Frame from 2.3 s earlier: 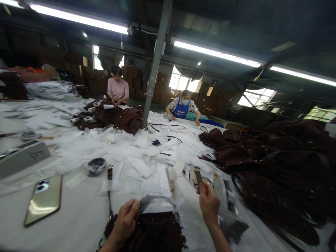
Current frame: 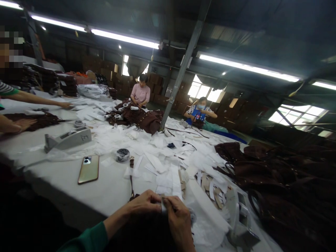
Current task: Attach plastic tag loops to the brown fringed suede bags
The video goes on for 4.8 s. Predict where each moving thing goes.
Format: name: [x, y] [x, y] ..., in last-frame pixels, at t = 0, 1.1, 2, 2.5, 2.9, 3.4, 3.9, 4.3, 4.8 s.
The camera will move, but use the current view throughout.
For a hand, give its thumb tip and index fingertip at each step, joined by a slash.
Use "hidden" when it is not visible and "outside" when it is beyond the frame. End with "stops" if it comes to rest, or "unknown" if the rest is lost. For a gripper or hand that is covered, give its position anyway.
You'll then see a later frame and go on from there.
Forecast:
brown fringed suede bag: [150, 232] [148, 228] [134, 197] [140, 225] [148, 236] [150, 232] [148, 228] [154, 236] [162, 233]
small white and tan cardboard strip: [163, 206] [164, 202] [164, 196] [163, 193] [162, 203] [161, 199] [160, 195] [161, 198] [158, 204]
left hand: [165, 208]/[160, 211] [163, 190]/[162, 200] [162, 187]/[165, 193] [166, 204]/[166, 200] [164, 209]/[166, 211] [162, 203]/[161, 205] [161, 196]/[160, 199] [163, 201]/[161, 203] [160, 205]/[158, 207]
right hand: [167, 196]/[162, 199] [162, 206]/[161, 196] unknown

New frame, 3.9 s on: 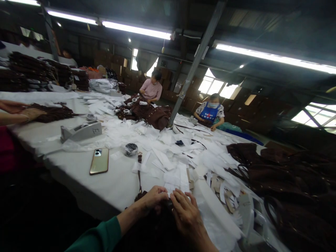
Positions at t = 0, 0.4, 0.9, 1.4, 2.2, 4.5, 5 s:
brown fringed suede bag: [156, 228] [162, 237] [169, 233] [172, 232] [169, 230] [171, 249] [163, 229]
small white and tan cardboard strip: [169, 195] [170, 198] [166, 203] [165, 203] [163, 204] [181, 218] hidden
left hand: [170, 196]/[168, 198] [172, 201]/[169, 202] [168, 204]/[166, 206] [168, 204]/[165, 206] [169, 204]/[165, 206] [182, 226]/[176, 235] [174, 197]/[176, 205]
right hand: [177, 204]/[169, 195] [179, 216]/[171, 200] [278, 245]/[273, 250] unknown

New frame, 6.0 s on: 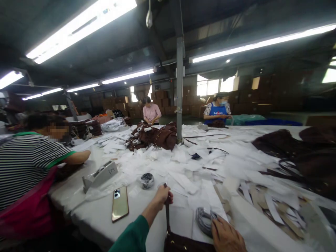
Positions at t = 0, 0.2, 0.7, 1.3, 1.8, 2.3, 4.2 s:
brown fringed suede bag: [189, 245] outside outside outside outside outside outside
coiled dark strap in clear plastic: [147, 180] [147, 180] [147, 180] [147, 180] [147, 180] [147, 180] [162, 175]
left hand: [173, 183]/[174, 184] [173, 180]/[172, 173] [178, 177]/[176, 170] [173, 177]/[171, 178] [213, 213]/[213, 216] [215, 232]/[215, 218] [184, 215]/[185, 218]
right hand: [222, 235]/[211, 223] [217, 229]/[212, 222] [217, 229]/[211, 222] [217, 230]/[211, 225] [212, 224]/[207, 214] [209, 225]/[200, 217] [183, 184]/[186, 182]

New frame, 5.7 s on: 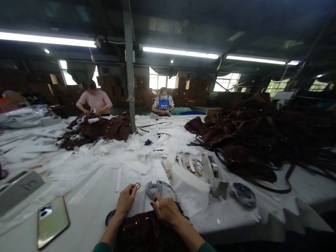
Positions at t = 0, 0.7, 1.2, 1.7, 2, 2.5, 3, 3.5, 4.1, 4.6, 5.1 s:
brown fringed suede bag: [147, 233] [158, 213] [155, 219] [155, 218] [155, 216] [154, 216] [154, 218] [153, 222] [156, 223] [155, 222] [152, 224]
small translucent white sleeve: hidden hidden [191, 217] [189, 216] [188, 203] [162, 192] [154, 192] [168, 187] [158, 192] [159, 191] [155, 195]
left hand: [137, 186]/[138, 189] [162, 206]/[164, 209] [159, 205]/[161, 206] [159, 205]/[161, 207] [158, 203]/[158, 197] [148, 194]/[148, 189] [151, 198]/[151, 187] [145, 199]/[147, 190] [155, 207]/[155, 205] [152, 207]/[151, 210] [147, 199]/[143, 207]
right hand: [152, 201]/[154, 199] [168, 178]/[166, 179] [191, 204]/[191, 205] [185, 208]/[191, 217] [190, 195]/[187, 204] [163, 185]/[163, 190] [159, 186]/[155, 192] [166, 186]/[162, 190] [161, 190]/[157, 194] [164, 190]/[162, 192] [159, 192]/[154, 193]

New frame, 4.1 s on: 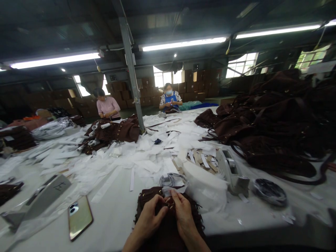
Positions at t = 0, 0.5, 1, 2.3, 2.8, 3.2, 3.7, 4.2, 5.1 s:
brown fringed suede bag: [168, 223] [167, 222] [164, 223] hidden hidden hidden [152, 213] [151, 214] [150, 218]
small translucent white sleeve: [169, 192] [170, 191] [166, 194] hidden hidden hidden [151, 180] [149, 182] [147, 183]
left hand: [166, 206]/[166, 205] [164, 207]/[163, 210] [157, 198]/[154, 206] unknown

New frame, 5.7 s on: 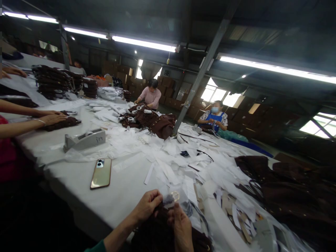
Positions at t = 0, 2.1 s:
small translucent white sleeve: [173, 197] [166, 199]
left hand: [165, 195]/[161, 202] [159, 200]/[158, 206]
right hand: [175, 203]/[169, 213] [164, 203]/[160, 210]

